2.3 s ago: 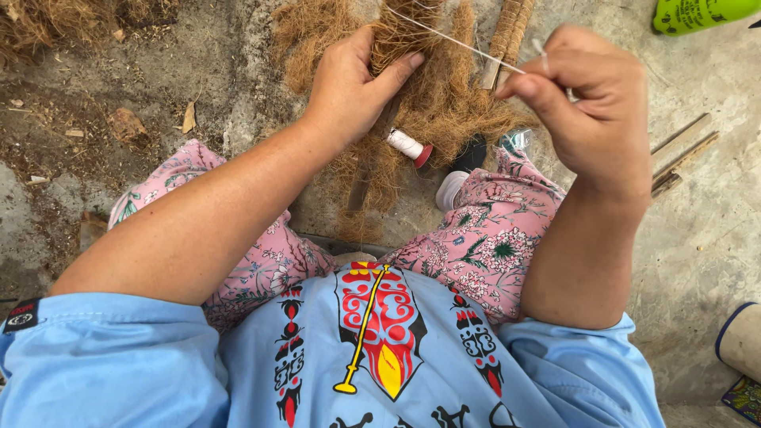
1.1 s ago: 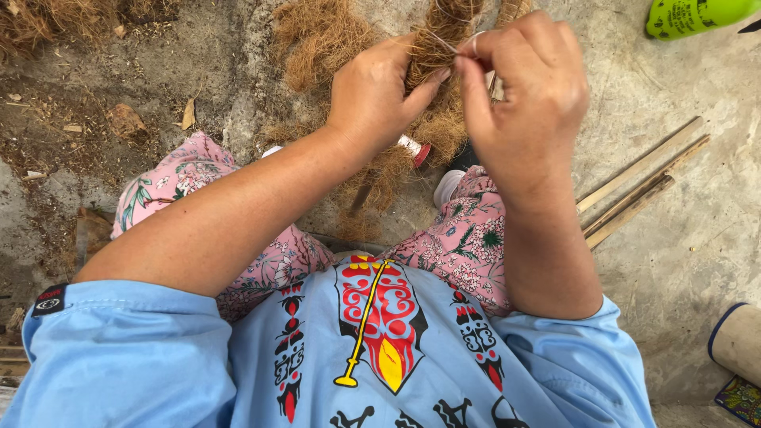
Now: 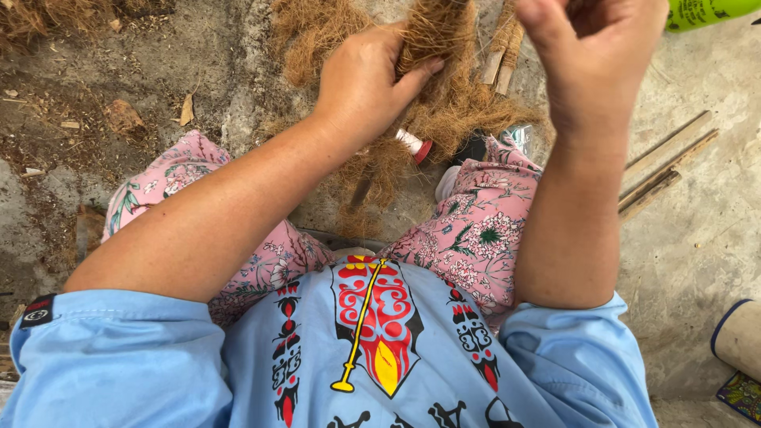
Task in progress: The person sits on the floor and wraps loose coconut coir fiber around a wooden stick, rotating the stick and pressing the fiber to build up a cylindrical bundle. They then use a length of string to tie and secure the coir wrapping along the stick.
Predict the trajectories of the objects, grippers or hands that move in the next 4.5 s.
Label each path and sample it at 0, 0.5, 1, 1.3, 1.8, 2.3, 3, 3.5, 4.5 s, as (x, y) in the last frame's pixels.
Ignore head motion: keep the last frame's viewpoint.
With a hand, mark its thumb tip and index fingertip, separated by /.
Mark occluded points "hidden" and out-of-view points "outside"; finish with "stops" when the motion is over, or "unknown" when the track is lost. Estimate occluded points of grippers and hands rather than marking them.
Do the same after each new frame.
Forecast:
coir-wrapped wooden stick: (422, 50) (426, 53) (420, 45) (431, 47) (426, 34) (420, 34) (426, 45) (423, 49) (432, 46)
length of white string: hidden hidden (442, 9) (462, 4) hidden hidden hidden hidden hidden
left hand: (437, 67)/(420, 49) (430, 85)/(412, 65) (422, 72)/(417, 39) (406, 70)/(414, 5) (420, 46)/(421, 14) (415, 41)/(409, 7) (435, 78)/(415, 19) (432, 83)/(424, 18) (418, 68)/outside

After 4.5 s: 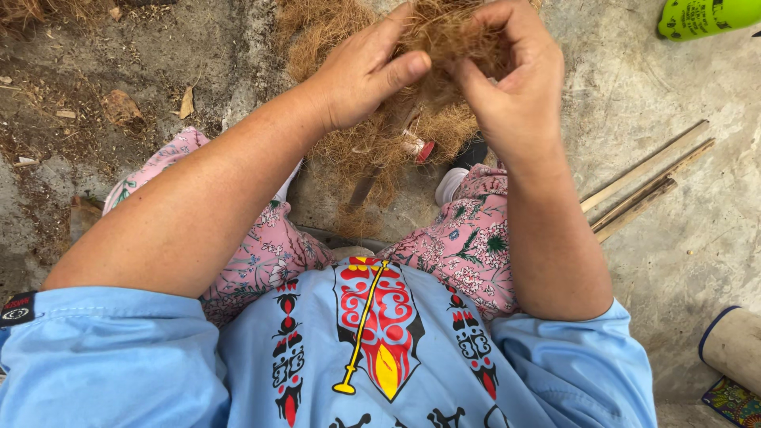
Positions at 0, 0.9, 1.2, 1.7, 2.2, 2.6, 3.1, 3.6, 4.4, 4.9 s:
coir-wrapped wooden stick: (440, 48) (437, 49) (437, 46) (425, 45) (420, 43) (417, 43) (420, 50) (410, 46) stops
left hand: (424, 69)/outside (429, 55)/(431, 3) (429, 68)/(431, 2) (412, 73)/(425, 9) (408, 62)/(413, 6) (415, 68)/outside (433, 106)/outside (418, 26)/(416, 2) (394, 3)/(388, 46) (394, 4)/(392, 40)
right hand: (462, 59)/(468, 36) (445, 89)/(467, 47) (442, 81)/(443, 56) (456, 53)/(458, 50) (441, 56)/(465, 59) (461, 48)/(455, 36) (423, 47)/outside (446, 46)/(457, 35) (431, 43)/(465, 33) (429, 42)/(453, 1)

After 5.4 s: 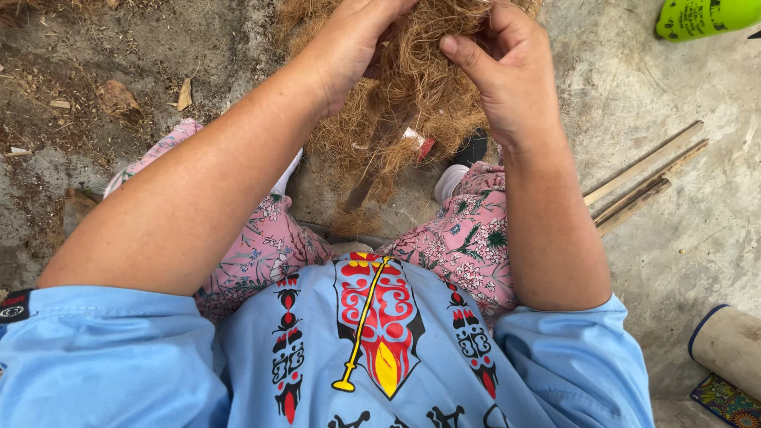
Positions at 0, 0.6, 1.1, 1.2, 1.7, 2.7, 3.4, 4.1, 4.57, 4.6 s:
coir-wrapped wooden stick: (416, 45) (422, 38) (438, 32) (437, 34) (434, 41) (401, 51) (406, 61) (391, 52) stops
left hand: outside/(425, 5) (412, 80)/(372, 3) (450, 45)/outside (451, 46)/(456, 6) (437, 51)/(459, 30) (409, 6)/(429, 13) (414, 24)/outside outside/(404, 8) (387, 4)/(409, 3) (387, 5)/(410, 2)
right hand: (442, 43)/(450, 10) (439, 37)/(450, 7) (450, 38)/(454, 9) (449, 41)/(453, 12) (445, 57)/(441, 19) (433, 76)/(458, 35) (432, 42)/(427, 1) (401, 75)/(423, 67) stops

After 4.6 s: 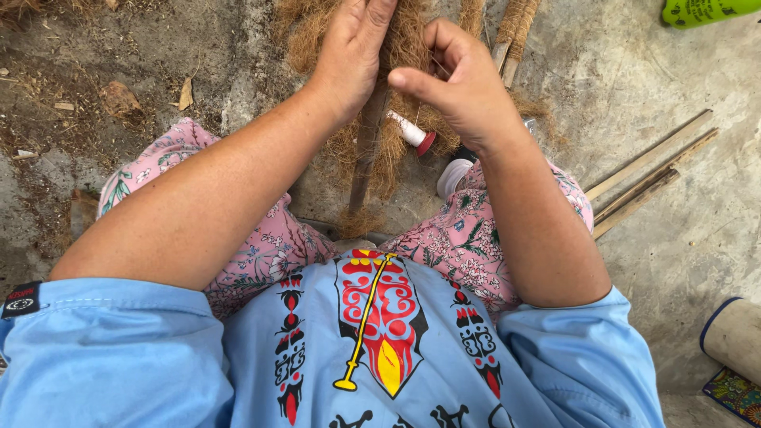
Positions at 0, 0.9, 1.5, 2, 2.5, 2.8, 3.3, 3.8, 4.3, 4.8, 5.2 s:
coir-wrapped wooden stick: (395, 48) (392, 46) (390, 48) (392, 50) (397, 50) (395, 44) (432, 19) (430, 20) (417, 32) (416, 30) (416, 39)
left hand: outside outside outside/(406, 2) outside (386, 2)/outside outside (450, 60)/outside (449, 28)/outside (423, 24)/(438, 8) (421, 36)/(434, 28) (420, 30)/(427, 44)
right hand: (398, 69)/(423, 61) (422, 50)/(436, 25) (391, 51)/(415, 10) (402, 27)/(417, 4) (397, 55)/(403, 16) (411, 39)/outside (417, 36)/(428, 1) (435, 43)/(439, 2) (427, 43)/outside (431, 51)/(440, 47) (463, 53)/(443, 0)

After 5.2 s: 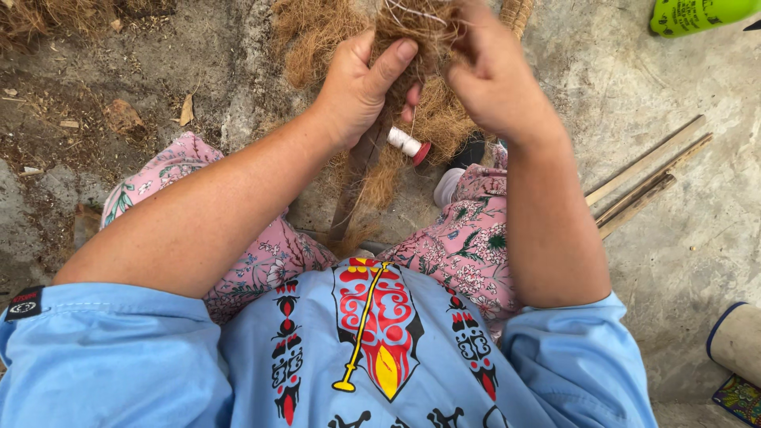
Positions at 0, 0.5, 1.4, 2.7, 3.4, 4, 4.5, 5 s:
coir-wrapped wooden stick: (407, 53) (417, 63) (383, 68) (407, 47) (411, 45) (422, 45) (440, 46) (417, 37)
length of white string: (426, 15) (443, 29) (393, 32) (442, 37) (457, 24) (457, 17) (363, 98) (468, 48)
left hand: (410, 46)/(418, 59) (422, 63)/(430, 79) (355, 32)/(416, 94) (416, 56)/(426, 50) (424, 52)/(424, 45) (410, 44)/(433, 40) (434, 55)/(420, 30) (415, 28)/(426, 18)
right hand: (453, 67)/(431, 17) (484, 47)/(479, 29) (403, 164)/(391, 132) (510, 43)/(527, 44) (449, 60)/(451, 42) (442, 50)/(456, 42) (337, 156)/(341, 150) (515, 86)/(488, 93)

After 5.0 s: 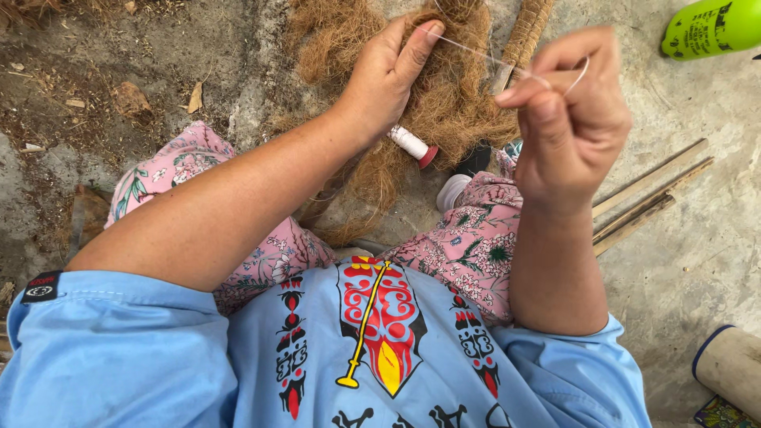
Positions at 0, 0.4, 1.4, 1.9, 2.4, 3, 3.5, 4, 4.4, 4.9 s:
coir-wrapped wooden stick: (434, 42) (431, 38) (412, 37) (432, 60) (431, 76) (430, 54) (412, 42) (423, 39) (455, 77) (463, 38)
length of white string: (490, 58) (469, 45) (439, 53) (461, 19) (458, 42) (457, 31) (460, 32) (458, 41) (479, 52) (524, 27)
left hand: (434, 33)/(444, 23) (431, 33)/(449, 25) (433, 41)/(433, 24) (440, 105)/(447, 68) (420, 119)/(447, 118) (452, 79)/(438, 39) (432, 60)/(428, 23) (443, 66)/(447, 27) (431, 134)/(444, 118) (440, 64)/(453, 41)
right hand: (535, 100)/(505, 104) (496, 63)/(496, 54) (469, 77)/(483, 85) (458, 65)/(460, 34) (437, 88)/(436, 58) (441, 39)/(464, 12) (517, 37)/(518, 23) (473, 57)/(476, 31) (454, 102)/(455, 39) (465, 57)/(495, 11)

